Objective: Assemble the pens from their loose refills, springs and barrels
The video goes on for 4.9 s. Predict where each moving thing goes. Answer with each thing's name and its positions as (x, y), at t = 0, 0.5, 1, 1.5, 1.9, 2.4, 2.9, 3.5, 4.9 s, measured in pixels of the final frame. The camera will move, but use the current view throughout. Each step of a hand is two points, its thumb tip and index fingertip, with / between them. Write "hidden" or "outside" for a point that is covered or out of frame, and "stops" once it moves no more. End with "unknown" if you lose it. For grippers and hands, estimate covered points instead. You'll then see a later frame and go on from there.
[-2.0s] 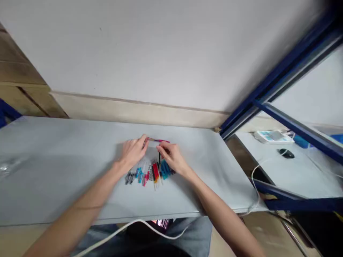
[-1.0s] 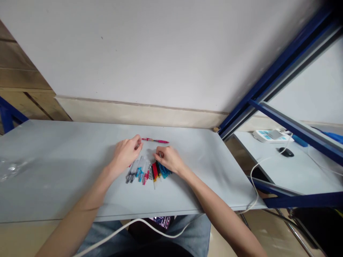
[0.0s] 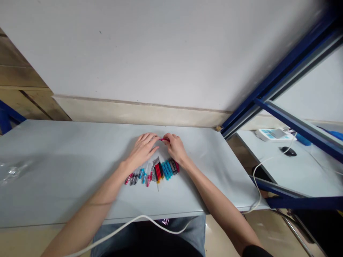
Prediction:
pink pen grip section: (162, 139) (160, 144) (161, 146) (159, 144) (161, 147) (161, 148) (160, 145) (162, 150) (163, 155)
left hand: (158, 145)/(161, 139) (152, 144)/(154, 148) (150, 148)/(155, 149) (153, 143)/(153, 146) (155, 146)/(154, 149) (154, 147)/(153, 150) (155, 146)/(155, 149) (149, 143)/(150, 147) (150, 143)/(150, 147)
right hand: (164, 140)/(163, 141) (162, 143)/(159, 147) (161, 144)/(159, 146) (158, 147)/(155, 143) (163, 146)/(161, 149) (161, 147)/(160, 150) (160, 146)/(159, 148) (159, 149)/(163, 157) (158, 159)/(155, 158)

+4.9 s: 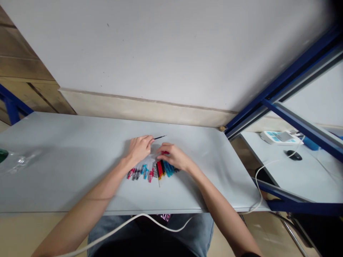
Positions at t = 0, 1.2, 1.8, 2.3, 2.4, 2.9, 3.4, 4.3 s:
clear pen barrel with pink clicker: hidden hidden hidden (158, 143) (155, 144) (123, 166) (128, 168) (128, 168)
pink pen grip section: (165, 152) (182, 163) stops
black ink refill: (160, 137) (160, 138) (164, 142) (171, 138) (174, 138) (169, 148) (165, 156) hidden
left hand: (152, 140)/(153, 144) (154, 142)/(154, 146) (160, 145)/(159, 149) (159, 143)/(159, 142) (156, 140)/(155, 139) (133, 151)/(131, 153) (145, 138)/(142, 145) (143, 138)/(141, 145)
right hand: (160, 156)/(157, 155) (180, 150)/(178, 155) (171, 139)/(167, 138) (179, 134)/(178, 135) (182, 134)/(180, 135) (171, 139)/(168, 141) (165, 144)/(165, 148) (162, 148)/(163, 151)

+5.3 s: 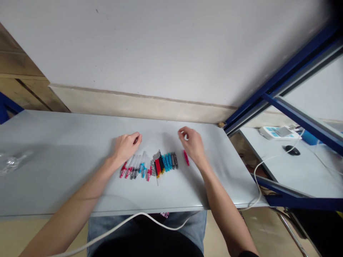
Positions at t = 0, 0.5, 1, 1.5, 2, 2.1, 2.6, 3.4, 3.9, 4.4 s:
clear pen barrel with pink clicker: (125, 166) (125, 166) (125, 166) (125, 166) (125, 166) (125, 166) (125, 166) (132, 143) (139, 138) (149, 139)
pink pen grip section: (187, 158) (183, 152) (182, 164) (184, 164) stops
pink pen grip section: (185, 158) (182, 163) (179, 168) (178, 166) (182, 166) stops
left hand: (140, 137)/(137, 144) (141, 138)/(139, 145) (139, 138)/(137, 145) (138, 137)/(137, 143) (139, 138)/(138, 144) (137, 139)/(135, 146) (132, 153)/(126, 155) (133, 144)/(131, 146) (140, 138)/(140, 139) (151, 139)/(151, 141)
right hand: (180, 134)/(178, 135) (184, 152)/(182, 151) (179, 154)/(178, 158) (179, 155)/(177, 157) (173, 136)/(174, 140) (173, 135)/(173, 140) (164, 146)/(167, 150) (161, 147)/(163, 151) (163, 146)/(165, 151) (174, 133)/(173, 137)

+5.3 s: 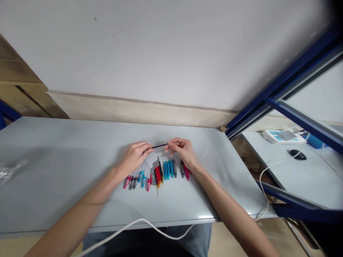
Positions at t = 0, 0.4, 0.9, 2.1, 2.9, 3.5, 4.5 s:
pink pen grip section: (189, 171) hidden hidden (182, 170) stops
black ink refill: (160, 146) (157, 151) (151, 143) (153, 146) (151, 145) (151, 145) (154, 149)
pink pen grip section: (186, 173) (186, 173) (186, 171) (179, 172) stops
small metal spring: hidden hidden hidden hidden hidden (152, 171) (159, 149)
left hand: (154, 150)/(155, 150) (156, 151)/(155, 152) (149, 145)/(147, 151) (153, 148)/(149, 152) (151, 146)/(147, 151) (150, 147)/(148, 150) (153, 150)/(151, 154)
right hand: (169, 143)/(167, 145) (160, 149)/(161, 153) (187, 159)/(188, 152) (185, 161)/(180, 161) (175, 137)/(174, 138) (151, 172)/(152, 168) (162, 148)/(164, 147)

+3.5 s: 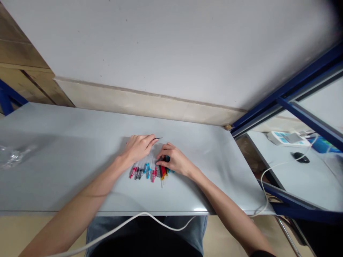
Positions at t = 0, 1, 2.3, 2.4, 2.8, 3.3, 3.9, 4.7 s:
clear pen barrel with pink clicker: (149, 140) (148, 143) (150, 144) (150, 144) (150, 149) (146, 147) (145, 147) (144, 144)
pink pen grip section: (191, 166) (191, 166) (191, 166) (191, 166) (191, 166) (191, 166) (190, 166) (172, 142)
black ink refill: (157, 138) (160, 143) (162, 143) (161, 144) (161, 149) hidden hidden hidden
small metal spring: (156, 163) (165, 143) (166, 144) (166, 144) (165, 147) hidden hidden hidden
left hand: (156, 140)/(153, 143) (159, 144)/(156, 147) (160, 144)/(157, 148) (160, 145)/(158, 148) (165, 150)/(159, 151) (160, 145)/(162, 145) (161, 148)/(161, 150) (161, 146)/(159, 147)
right hand: (156, 164)/(157, 161) (169, 142)/(170, 142) (169, 142)/(171, 143) (167, 143)/(169, 145) (164, 145)/(165, 147) (195, 165)/(191, 156) (188, 160)/(187, 162) (173, 141)/(172, 142)

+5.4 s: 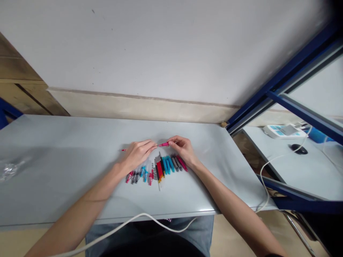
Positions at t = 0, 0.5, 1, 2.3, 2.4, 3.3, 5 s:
clear pen barrel with pink clicker: (139, 148) (140, 149) (145, 143) (153, 143) (154, 143) (155, 143) (153, 140)
left hand: (155, 147)/(156, 149) (159, 151)/(161, 137) (161, 153)/(174, 140) (153, 144)/(155, 142) (154, 145)/(156, 141) (154, 145)/(156, 144) (152, 142)/(153, 141)
right hand: (169, 141)/(168, 143) (166, 144)/(165, 146) (163, 147)/(163, 153) (169, 142)/(169, 143) (168, 143)/(168, 142) (171, 139)/(172, 147) unknown

